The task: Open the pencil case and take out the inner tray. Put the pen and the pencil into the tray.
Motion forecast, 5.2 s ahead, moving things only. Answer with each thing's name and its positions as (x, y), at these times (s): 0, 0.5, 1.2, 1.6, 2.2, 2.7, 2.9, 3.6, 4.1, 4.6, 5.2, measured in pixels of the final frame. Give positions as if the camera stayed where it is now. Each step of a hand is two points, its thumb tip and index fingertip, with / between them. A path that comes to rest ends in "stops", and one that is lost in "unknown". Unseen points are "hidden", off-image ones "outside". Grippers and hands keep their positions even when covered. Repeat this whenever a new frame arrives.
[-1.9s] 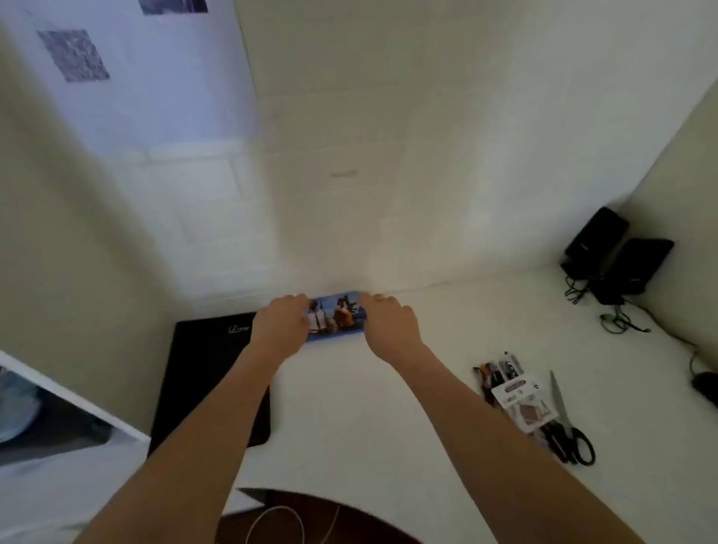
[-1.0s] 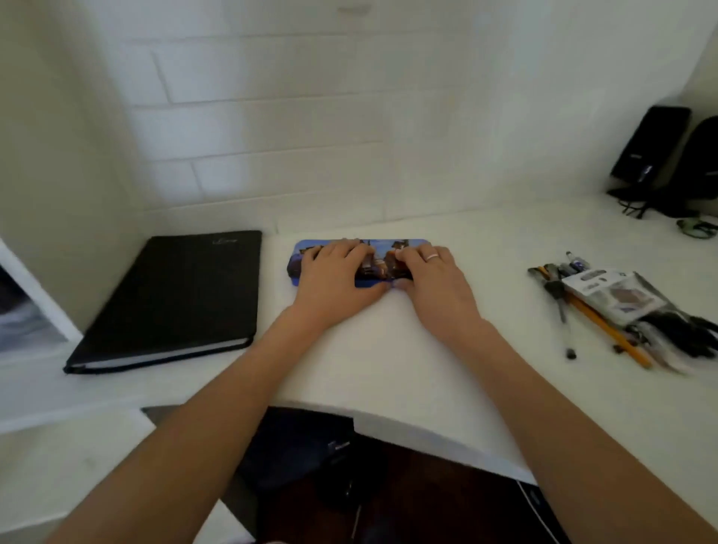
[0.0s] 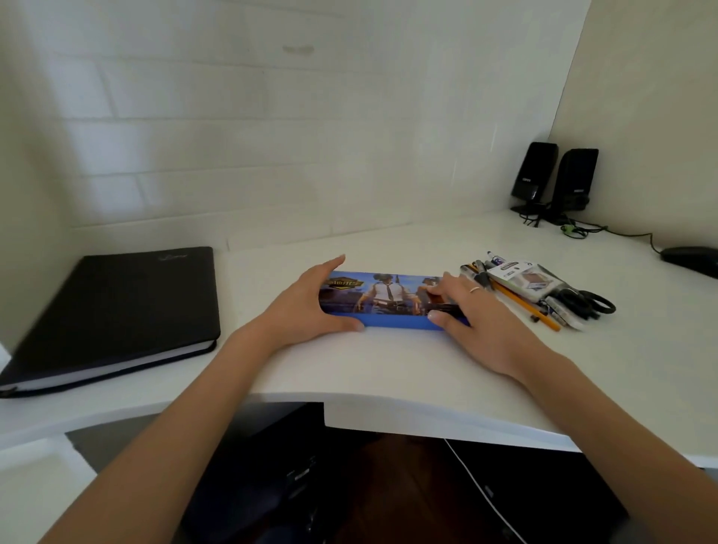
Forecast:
blue tin pencil case: (390, 299) (392, 299) (399, 300) (389, 284) (394, 285) (388, 286) (364, 274) (364, 274) (364, 284) (314, 255) (313, 257)
blue inner tray: hidden hidden (394, 294) (394, 294) (394, 294) (394, 294) (372, 284) (373, 280) (364, 263) (378, 306) (391, 307)
left hand: (362, 324)/(347, 255) (363, 325)/(333, 238) (366, 313)/(312, 225) (370, 317)/(340, 233) (370, 315)/(351, 256) (368, 310)/(349, 265) (360, 301)/(334, 262) (354, 304)/(317, 237) (348, 304)/(306, 230) (307, 281)/(298, 274) (347, 296)/(349, 272)
right hand: (431, 307)/(429, 291) (432, 299)/(429, 290) (463, 250)/(488, 252) (462, 238)/(452, 254) (453, 251)/(454, 262) (432, 255)/(430, 254) (392, 292)/(387, 293) (395, 293)/(392, 283) (399, 283)/(400, 276) (407, 324)/(409, 320) (508, 272)/(497, 274)

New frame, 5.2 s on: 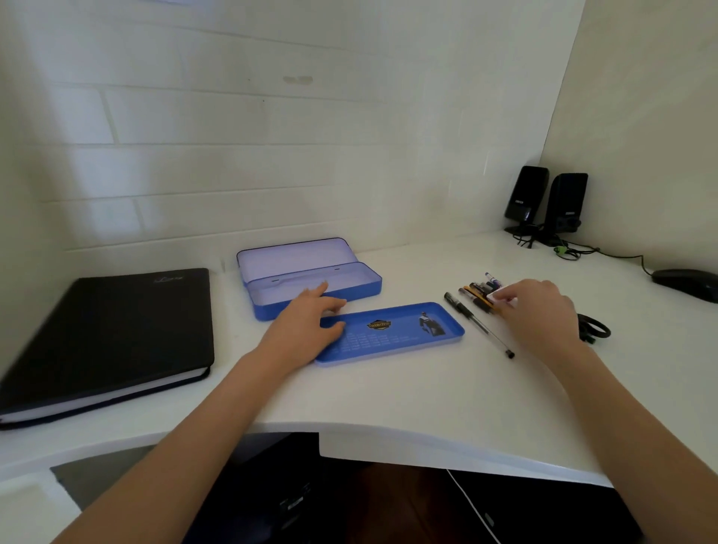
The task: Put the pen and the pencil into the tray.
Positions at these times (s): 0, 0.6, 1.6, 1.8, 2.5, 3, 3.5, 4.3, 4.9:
blue inner tray: (387, 333) (441, 338) (421, 338) stops
orange pencil: (495, 307) (500, 312) (419, 322) (430, 319) (430, 319) (423, 317) (434, 316) (430, 310) (426, 307)
packet of sticky notes: (521, 307) (521, 307) (521, 307) (521, 307) (507, 252) (402, 273) (413, 274) stops
blue patterned pencil: hidden hidden hidden hidden hidden (523, 314) (510, 299) (460, 276) (415, 309)
left hand: (343, 320)/(345, 295) (378, 315)/(406, 313) (399, 320)/(406, 309) (394, 317)/(405, 308) (396, 316)/(405, 308) (397, 318)/(405, 310) (398, 317)/(406, 308) (386, 317)/(397, 307) (386, 312)/(389, 297)
right hand: (503, 296)/(493, 297) (508, 302)/(502, 301) (421, 315)/(419, 315) (500, 286)/(525, 262) (515, 256)/(514, 259) (404, 275)/(400, 271) (513, 297)/(511, 297) (462, 280)/(455, 280) (421, 323)/(424, 322)

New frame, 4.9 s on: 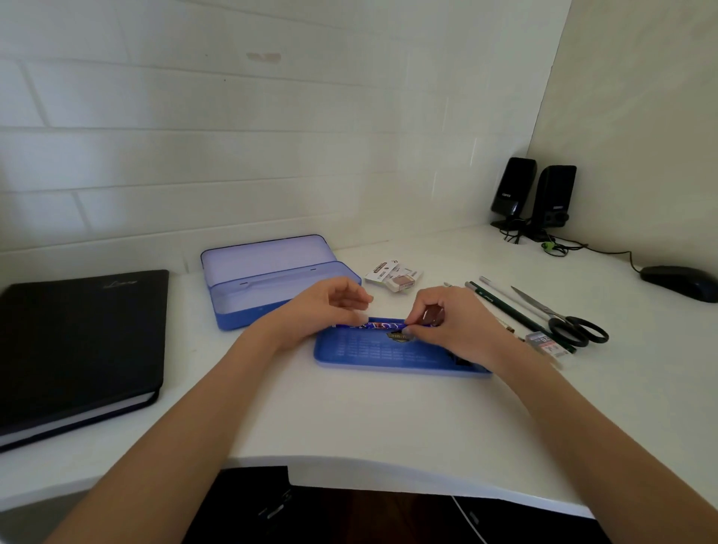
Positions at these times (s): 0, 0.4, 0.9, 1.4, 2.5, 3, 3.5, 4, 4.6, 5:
blue patterned pencil: (393, 325) (394, 331) (413, 332) (413, 332) (400, 329) stops
white pencil: (516, 301) (516, 301) (516, 301) (501, 302) (389, 333) (410, 333) (409, 333) (403, 332) (398, 332) (397, 334)
green pencil: (504, 306) (504, 306) (504, 306) (504, 306) (504, 306) (504, 306) (490, 302) (405, 303) (391, 343) (388, 339)
left hand: (365, 319)/(368, 302) (357, 331)/(371, 311) (357, 330)/(370, 313) (357, 331)/(370, 313) (362, 325)/(372, 310) (370, 331)/(381, 317) (371, 331)/(382, 317) (367, 331)/(376, 312) (365, 330)/(375, 314) (375, 338)/(384, 319)
right hand: (403, 331)/(406, 330) (402, 332)/(420, 328) (534, 306)/(522, 306) (511, 294)/(502, 298) (391, 337)/(396, 334) (492, 276)/(492, 283) (504, 303)/(508, 308) (436, 310)/(420, 304) (430, 341)/(429, 341) (401, 342)/(413, 335)

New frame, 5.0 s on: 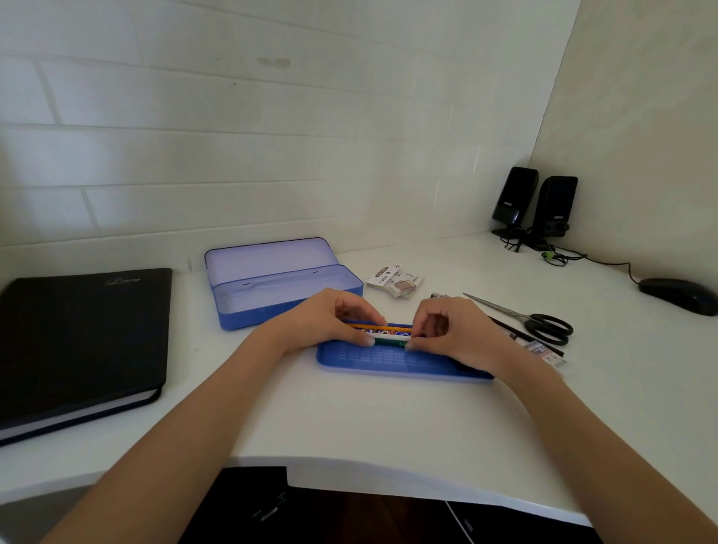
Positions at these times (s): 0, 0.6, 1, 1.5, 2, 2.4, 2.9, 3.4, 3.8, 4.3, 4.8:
black pencil with silver end: (514, 330) (497, 324) (478, 291) (431, 319) (388, 346) (399, 346) stops
clear pen with black grip: hidden hidden hidden hidden (478, 310) (478, 310) (478, 310) (475, 307) (396, 336) (387, 346) (391, 347)
left hand: (376, 342)/(385, 324) (369, 342)/(384, 321) (370, 342)/(384, 319) (350, 331)/(349, 314) (367, 342)/(375, 319) (365, 345)/(380, 318) (365, 346)/(380, 319) (364, 343)/(380, 319) (351, 281)/(367, 295) (364, 351)/(385, 313) (364, 354)/(388, 318)
right hand: (402, 346)/(414, 339) (497, 315)/(501, 318) (484, 293)/(483, 294) (438, 317)/(431, 317) (396, 351)/(394, 346) (450, 291)/(450, 296) (499, 302)/(497, 304) (497, 312)/(494, 317) (423, 345)/(419, 341) (399, 353)/(404, 346) (480, 308)/(484, 310)

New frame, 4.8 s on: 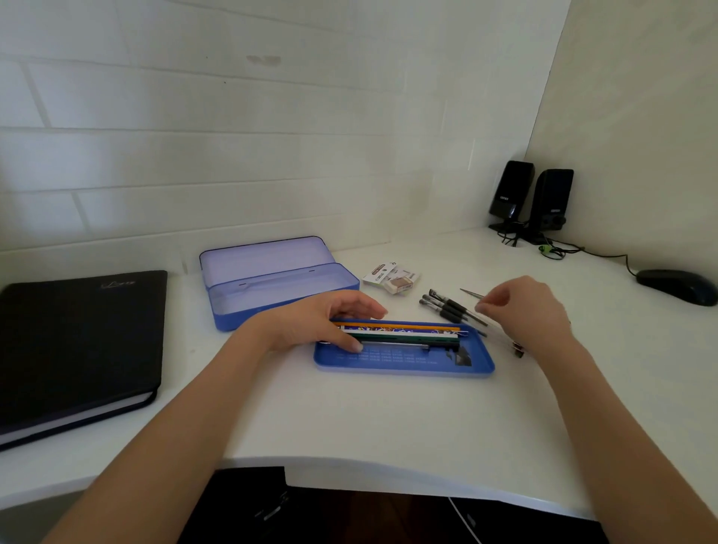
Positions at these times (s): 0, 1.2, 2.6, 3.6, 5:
clear pen with black cap: (472, 316) (411, 340) (388, 352) stops
clear pen with black cap: (469, 322) hidden hidden (437, 308) (384, 364)
right hand: (477, 303)/(481, 305) (416, 322)/(415, 327) (412, 307)/(422, 309) (434, 306)/(432, 306) (466, 309)/(468, 311)

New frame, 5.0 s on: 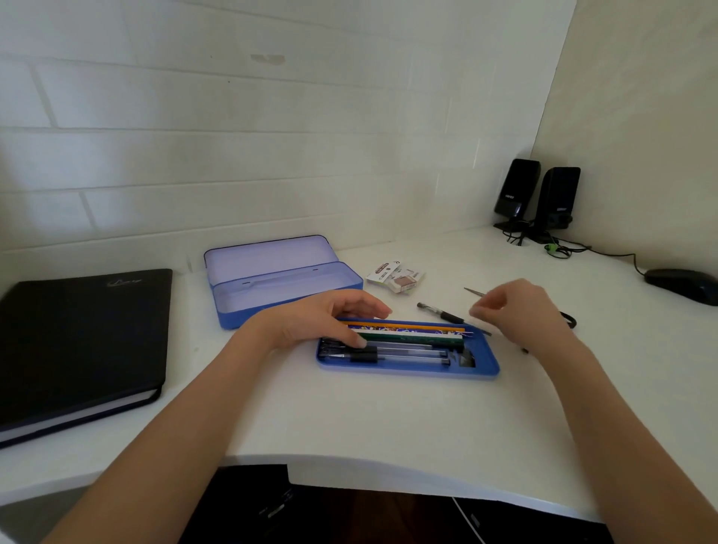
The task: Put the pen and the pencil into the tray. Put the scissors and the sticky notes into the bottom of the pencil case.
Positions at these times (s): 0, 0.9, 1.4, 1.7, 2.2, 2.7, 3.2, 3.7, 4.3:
blue inner tray: (407, 349) (407, 349) (406, 350) (406, 350) (406, 350) (407, 350) (408, 350) (414, 322) (462, 303)
clear gel pen with black grip: (453, 319) (451, 304) (391, 353) (386, 353) (383, 348) (399, 347) (381, 342) stops
left hand: (363, 347)/(387, 315) (367, 354)/(391, 318) (365, 333)/(386, 317) (368, 345)/(388, 315) (372, 348)/(390, 320) (372, 353)/(392, 320) (370, 330)/(383, 311) (305, 267)/(306, 264) (325, 299)/(329, 302)
right hand: (470, 308)/(472, 310) (453, 303)/(453, 305) (396, 358)/(404, 356) (384, 353)/(387, 356) (389, 355)/(382, 353) (450, 295)/(441, 293) (415, 376)/(394, 304) (423, 341)/(418, 297) (458, 310)/(470, 281)

